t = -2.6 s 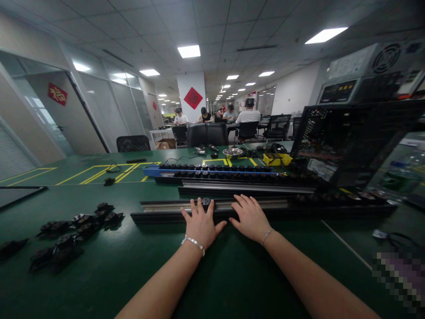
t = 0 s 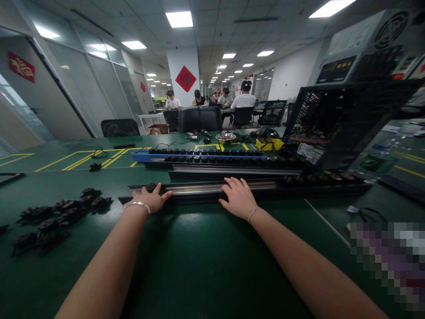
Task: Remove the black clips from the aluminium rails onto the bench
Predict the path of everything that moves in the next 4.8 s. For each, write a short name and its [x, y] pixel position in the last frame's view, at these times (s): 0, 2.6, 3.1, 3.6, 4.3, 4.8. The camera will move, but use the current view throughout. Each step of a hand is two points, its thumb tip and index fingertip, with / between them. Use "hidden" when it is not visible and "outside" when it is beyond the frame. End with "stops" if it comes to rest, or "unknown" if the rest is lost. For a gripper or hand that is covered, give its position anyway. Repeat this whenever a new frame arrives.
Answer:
black plastic clip: [152, 188] [100, 200] [99, 204] stops
black plastic clip: hidden hidden hidden hidden [266, 177] [255, 179]
left hand: [170, 191]/[163, 187] [106, 188]/[104, 198] [187, 186]/[185, 175] [196, 203]/[188, 184] [199, 203]/[196, 186] [197, 203]/[197, 187]

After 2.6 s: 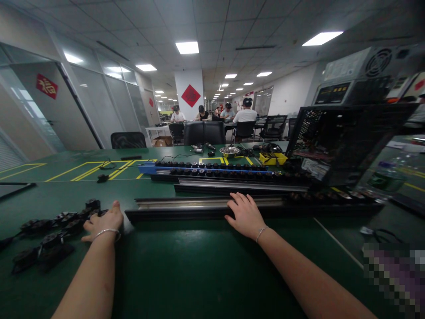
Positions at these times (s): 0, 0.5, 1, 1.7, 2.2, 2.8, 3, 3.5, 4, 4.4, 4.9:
black plastic clip: hidden hidden hidden [272, 194] [261, 195] [246, 199] [241, 199] [235, 200] [229, 200] [225, 200] [221, 202]
left hand: [114, 202]/[110, 211] [193, 201]/[191, 190] [201, 219]/[193, 199] [204, 219]/[202, 201] [203, 219]/[202, 202] [203, 220]/[201, 202] [203, 220]/[201, 202] [202, 221]/[201, 202] [206, 223]/[216, 206] [217, 221]/[228, 208] [222, 213]/[231, 201]
right hand: [227, 215]/[228, 207] [242, 200]/[241, 192] [284, 196]/[287, 195] [267, 195]/[270, 195] [259, 194]/[263, 194] [248, 197]/[250, 199] [245, 199]/[245, 200] [241, 202]/[238, 200] [239, 206]/[232, 198] [237, 210]/[227, 198] [237, 211]/[224, 198]

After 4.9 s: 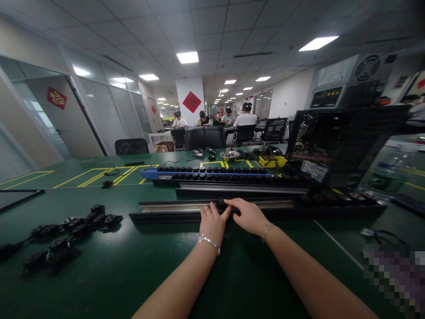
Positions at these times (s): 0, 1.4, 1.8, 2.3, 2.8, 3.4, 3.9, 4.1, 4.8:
black plastic clip: [220, 205] [211, 203] [209, 203] [202, 203] [194, 203] [186, 203] [173, 205] [168, 205] [159, 205]
left hand: [221, 216]/[230, 204] [214, 217]/[217, 204] [213, 216]/[215, 202] [206, 216]/[207, 202] [198, 215]/[199, 203] [191, 213]/[194, 204] [183, 212]/[179, 203] [177, 212]/[175, 204] [167, 209]/[165, 203]

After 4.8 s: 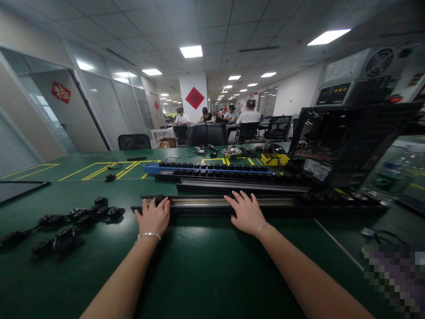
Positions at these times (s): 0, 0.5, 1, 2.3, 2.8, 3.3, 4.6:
black plastic clip: [160, 199] [148, 199] [141, 201] [131, 201] [119, 206] [105, 212] [92, 231]
left hand: [168, 203]/[166, 198] [155, 200]/[154, 198] [148, 201]/[147, 198] [134, 202]/[139, 197] unknown

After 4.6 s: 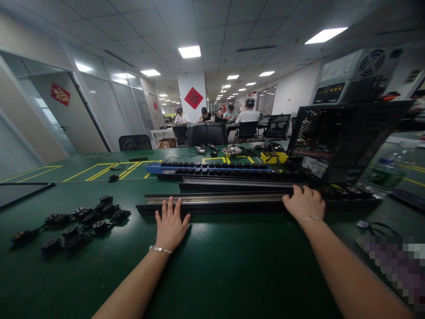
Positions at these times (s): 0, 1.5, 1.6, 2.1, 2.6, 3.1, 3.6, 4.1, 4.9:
black plastic clip: hidden [270, 196] [269, 196] [266, 196] [247, 195] [237, 196] [236, 197] [233, 195] [219, 195]
left hand: [186, 214]/[179, 199] [197, 217]/[202, 200] [199, 219]/[204, 201] [208, 222]/[210, 204] [240, 223]/[241, 202] [244, 224]/[246, 200] [246, 220]/[245, 197] [243, 218]/[241, 197] [227, 216]/[226, 197]
right hand: [288, 194]/[294, 187] [268, 196]/[265, 189] [267, 195]/[265, 188] [264, 195]/[264, 194] [253, 198]/[251, 197] [246, 200]/[242, 198] [253, 198]/[248, 192] stops

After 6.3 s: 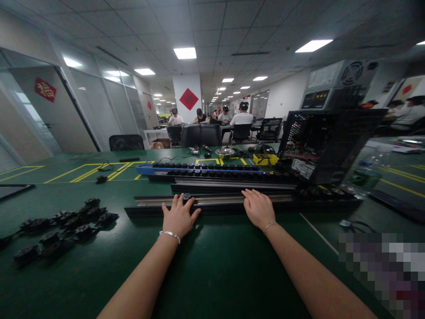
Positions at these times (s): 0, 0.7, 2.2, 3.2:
black plastic clip: [187, 198] [179, 198] [154, 199] [136, 200]
left hand: [199, 209]/[194, 199] [192, 207]/[188, 198] [163, 200]/[162, 199] [144, 198]/[143, 199]

